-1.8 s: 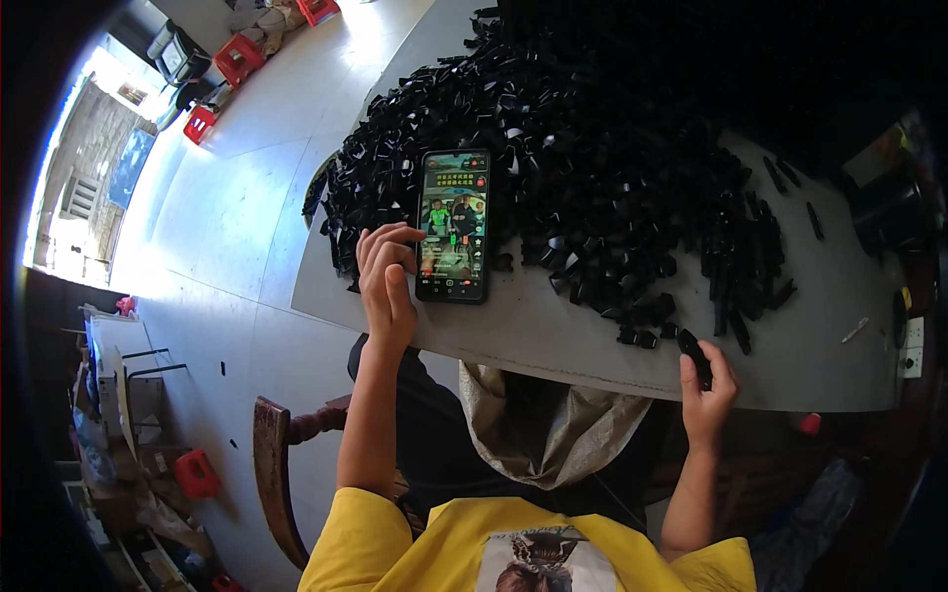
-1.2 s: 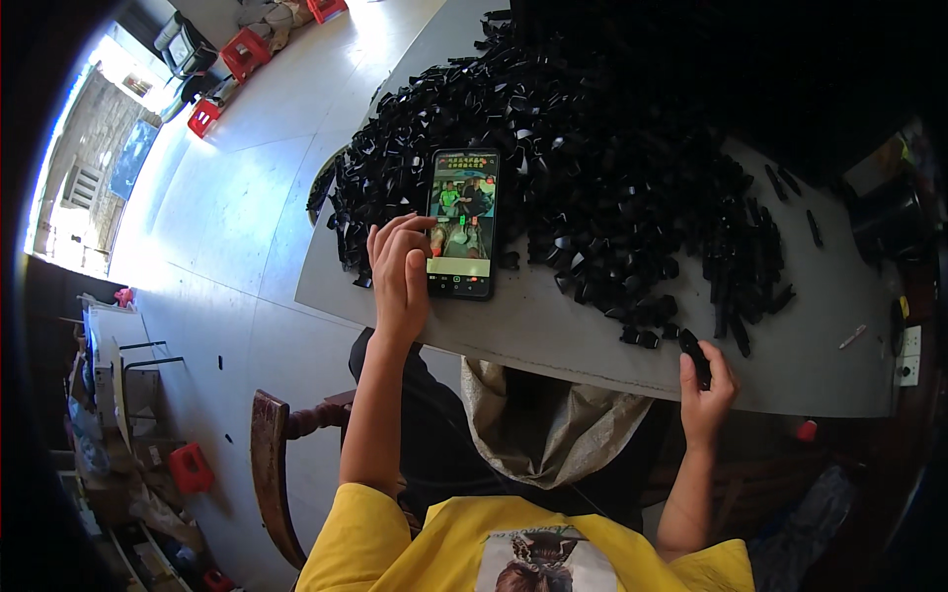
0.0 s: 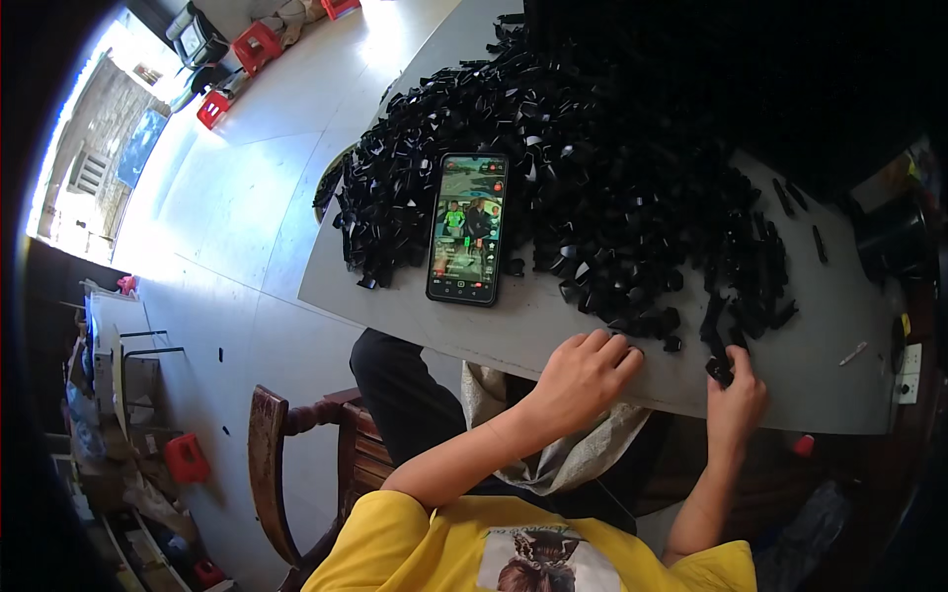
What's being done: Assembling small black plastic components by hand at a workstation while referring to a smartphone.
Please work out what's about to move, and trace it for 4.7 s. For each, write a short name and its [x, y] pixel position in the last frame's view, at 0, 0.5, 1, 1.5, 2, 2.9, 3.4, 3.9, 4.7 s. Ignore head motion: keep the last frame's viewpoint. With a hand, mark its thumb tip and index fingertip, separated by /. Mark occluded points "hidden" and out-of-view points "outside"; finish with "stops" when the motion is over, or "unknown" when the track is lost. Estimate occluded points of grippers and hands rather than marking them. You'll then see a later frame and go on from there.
black plastic clip: [720, 371] [739, 394] [690, 429] [637, 461] [632, 473] [687, 389] [706, 352] [703, 384] [630, 446]
black plastic clip: [738, 339] [737, 347] [674, 402] [597, 416] [595, 443] hidden hidden hidden hidden
black plastic clip: hidden hidden [739, 348] [739, 348] [739, 348] [739, 348] [725, 333] [709, 318] [575, 412]
small black plastic cap: hidden hidden [605, 385] [572, 412] [577, 441] hidden hidden hidden hidden
small black plastic cap: hidden hidden hidden hidden hidden hidden [620, 341] [596, 374] [542, 406]
left hand: [618, 372]/[627, 359] [611, 381]/[620, 364] [602, 401]/[602, 388] [567, 424]/[566, 416] [562, 454]/[568, 446] [573, 469]/[586, 454] [618, 380]/[620, 353] [598, 390]/[589, 378] [542, 424]/[535, 410]
right hand: [716, 364]/[728, 355] [712, 379]/[718, 378] [656, 406]/[669, 384] [604, 433]/[614, 403] [593, 459]/[594, 432] [565, 470]/[560, 461] [713, 351]/[712, 310] [686, 365]/[690, 342] [605, 430]/[595, 391]

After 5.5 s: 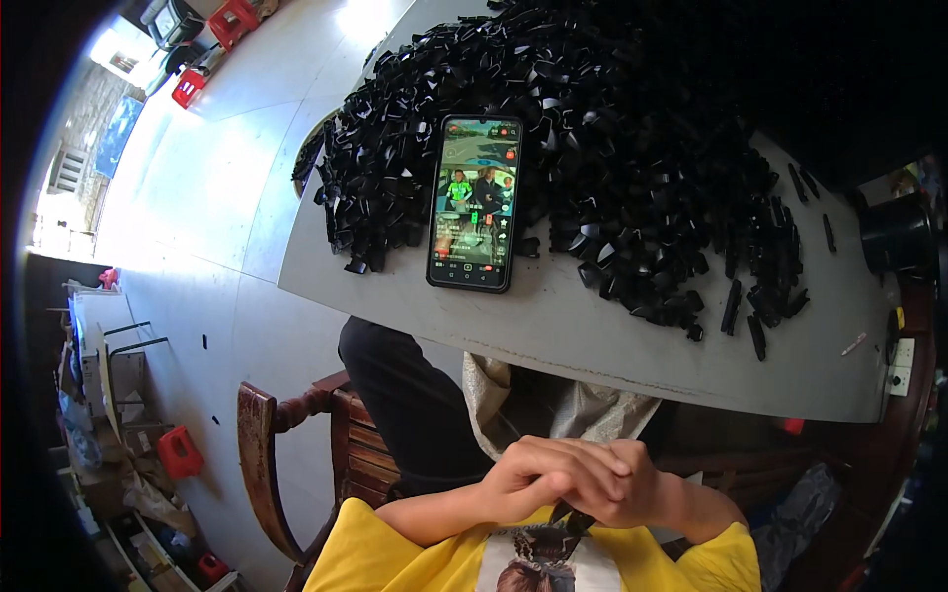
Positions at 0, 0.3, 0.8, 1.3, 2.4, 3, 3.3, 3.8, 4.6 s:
black plastic clip: [757, 337] [757, 337] [755, 333] [736, 346] [639, 413] [586, 506] [579, 509] [562, 449] hidden
small black plastic cap: hidden hidden hidden [651, 324] [606, 408] hidden hidden hidden hidden
left hand: [558, 468]/[587, 498] [494, 310]/[503, 285] [606, 324]/[623, 303] [634, 349]/[647, 330] [592, 421]/[599, 418] [609, 463]/[625, 486] [601, 458]/[624, 496] [460, 239]/[457, 214] [626, 341]/[647, 316]
right hand: [559, 489]/[566, 478] [583, 459]/[592, 435] [753, 354]/[766, 355] [728, 348]/[742, 329] [657, 433]/[662, 399] [596, 471]/[591, 467] [587, 481]/[583, 482] [555, 460]/[554, 428] [734, 333]/[744, 311]

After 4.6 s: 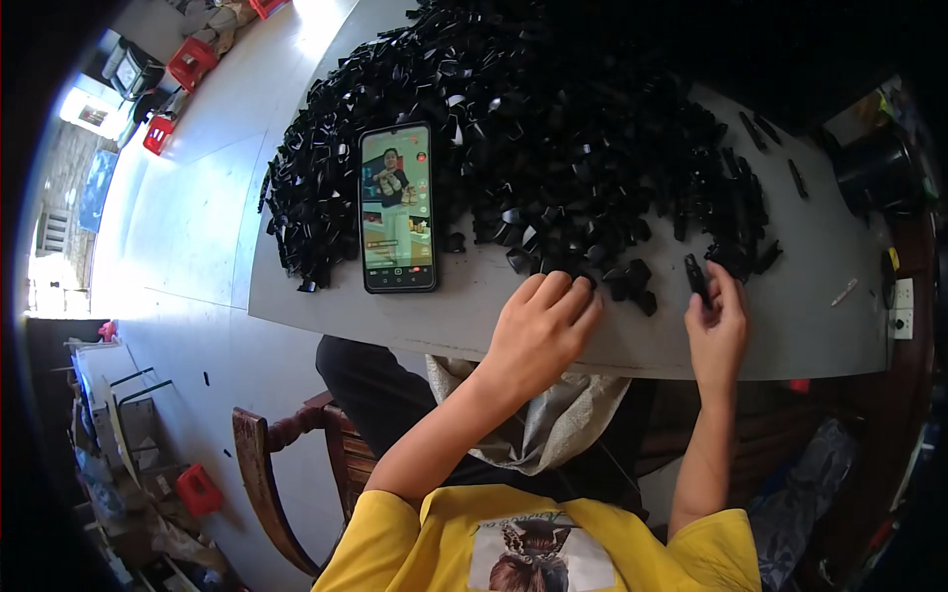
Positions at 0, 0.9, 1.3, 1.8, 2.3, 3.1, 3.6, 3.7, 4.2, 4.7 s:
black plastic clip: [696, 280] [580, 384] [569, 415] [669, 360] [734, 315] [717, 294] [744, 326] [715, 353] [621, 417] [668, 369]
black plastic clip: hidden hidden hidden hidden hidden hidden [746, 292] [708, 320] [571, 391] hidden
small black plastic cap: [588, 286] [550, 382] [545, 414] hidden hidden hidden hidden hidden hidden hidden
small black plastic cap: hidden hidden hidden hidden hidden hidden [603, 350] [568, 361] [536, 390] hidden
left hand: [578, 321]/[595, 293] [550, 400]/[568, 339] [566, 435]/[578, 350] [552, 426]/[604, 427] [371, 228]/[371, 201] [648, 328]/[641, 318] [601, 358]/[597, 347] [565, 381]/[564, 369] [535, 408]/[529, 395] [546, 454]/[582, 457]
right hand: [701, 298]/[709, 273] [594, 405]/[597, 367] [583, 427]/[587, 390] [529, 459]/[525, 442] [718, 296]/[721, 294] [710, 281]/[716, 267] [734, 310]/[746, 280] [699, 340]/[709, 301] [580, 407]/[583, 369] [550, 465]/[542, 452]

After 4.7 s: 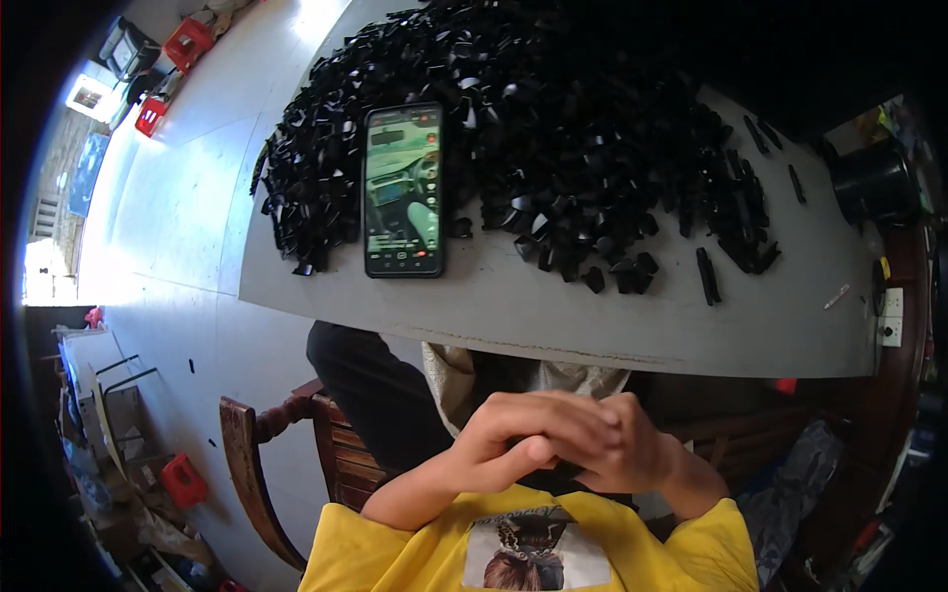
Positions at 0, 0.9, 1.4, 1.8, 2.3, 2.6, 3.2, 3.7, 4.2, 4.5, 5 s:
black plastic clip: [668, 362] [711, 306] [640, 394] [635, 410] hidden hidden hidden hidden hidden hidden hidden
black plastic clip: [708, 277] [697, 277] [591, 355] [581, 378] hidden hidden hidden hidden hidden hidden hidden
black plastic clip: hidden hidden hidden hidden hidden hidden [699, 294] [680, 294] [691, 306] [689, 319] [577, 368]
small black plastic cap: hidden [551, 262] [550, 347] [564, 373] hidden hidden hidden hidden hidden hidden hidden
small black plastic cap: hidden hidden hidden hidden hidden hidden [565, 314] [545, 319] [554, 325] [542, 341] [526, 364]
left hand: [557, 445]/[588, 449] [561, 294]/[552, 286] [540, 362]/[540, 351] [554, 394]/[552, 374] [595, 390]/[611, 372] [605, 299]/[594, 284] [568, 325]/[556, 321] [547, 332]/[535, 328] [552, 337]/[540, 331] [543, 361]/[534, 348] [525, 381]/[520, 372]
right hand: [550, 457]/[542, 444] [693, 291]/[710, 286] [612, 368]/[601, 337] [607, 397]/[585, 359] [581, 420]/[571, 407] [723, 275]/[735, 252] [716, 300]/[718, 271] [715, 295]/[725, 284] [673, 303]/[688, 291] [676, 337]/[692, 321] [596, 382]/[593, 351]

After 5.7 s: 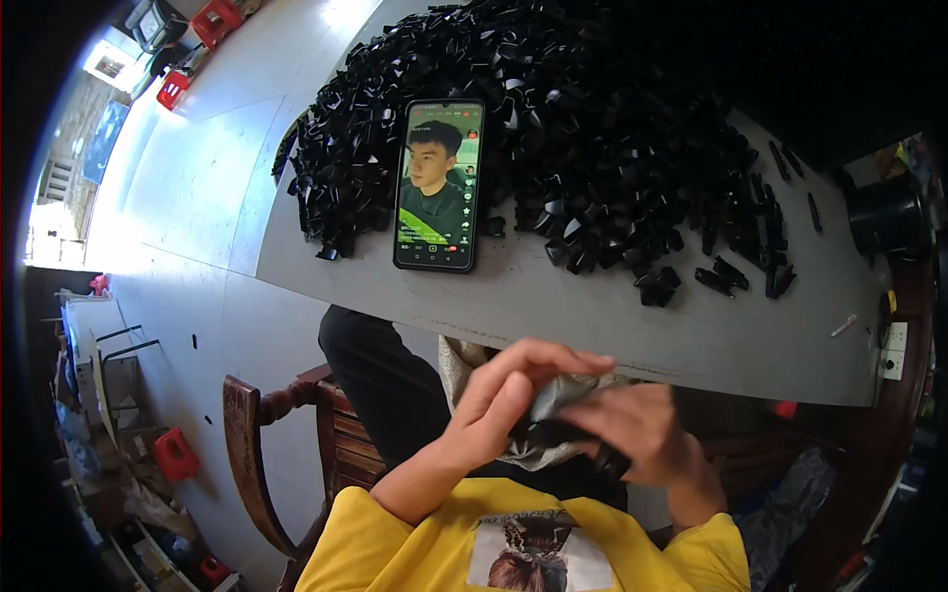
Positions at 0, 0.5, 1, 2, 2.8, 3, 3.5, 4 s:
black plastic clip: [714, 281] [714, 281] [714, 281] [706, 330] [614, 383] [612, 385] [582, 422] [669, 355]
small black plastic cap: hidden hidden hidden [577, 265] [572, 365] [573, 371] hidden hidden
left hand: [523, 370]/[573, 371] [518, 406]/[600, 448] [555, 263]/[548, 248] [556, 300]/[561, 283] [561, 384]/[556, 373] [562, 392]/[559, 379] [573, 408]/[592, 404] [641, 337]/[640, 312]
right hand: [579, 437]/[570, 410] [544, 467]/[532, 435] [649, 350]/[652, 325] [699, 330]/[713, 305] [598, 399]/[615, 366] [595, 402]/[611, 369] [579, 430]/[584, 399] [667, 355]/[662, 342]

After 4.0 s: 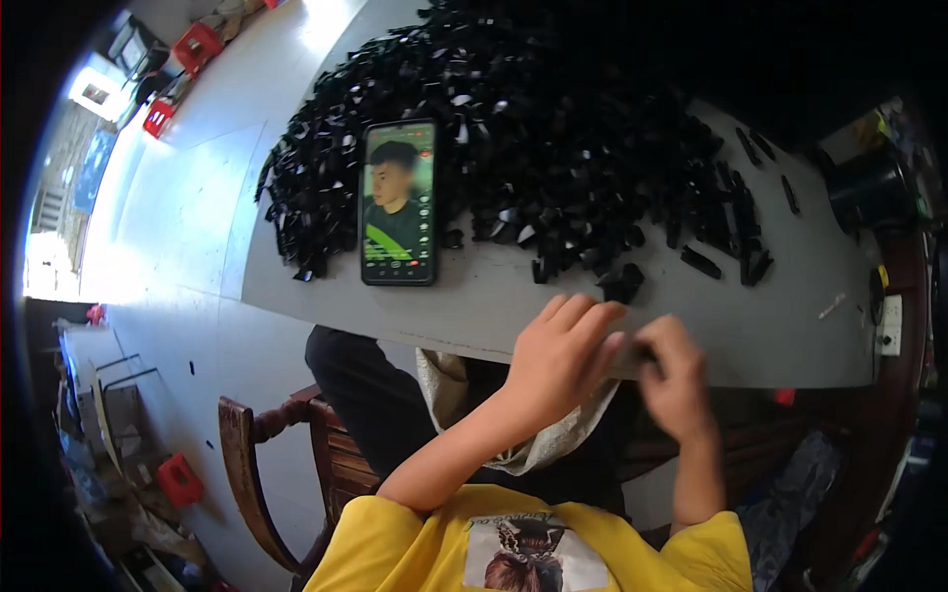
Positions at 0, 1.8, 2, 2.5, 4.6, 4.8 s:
black plastic clip: [643, 355] hidden [714, 317] [725, 262] hidden hidden
black plastic clip: hidden hidden hidden hidden [700, 299] [650, 326]
left hand: [615, 338]/[612, 313] [638, 392]/[651, 364] [636, 324]/[641, 297] [614, 327]/[618, 313] [566, 331]/[568, 316] [561, 348]/[561, 334]
right hand: [645, 355]/[638, 342] [598, 418]/[584, 392] [701, 300]/[714, 301] [724, 265]/[731, 239] [703, 305]/[713, 288] [652, 338]/[658, 318]

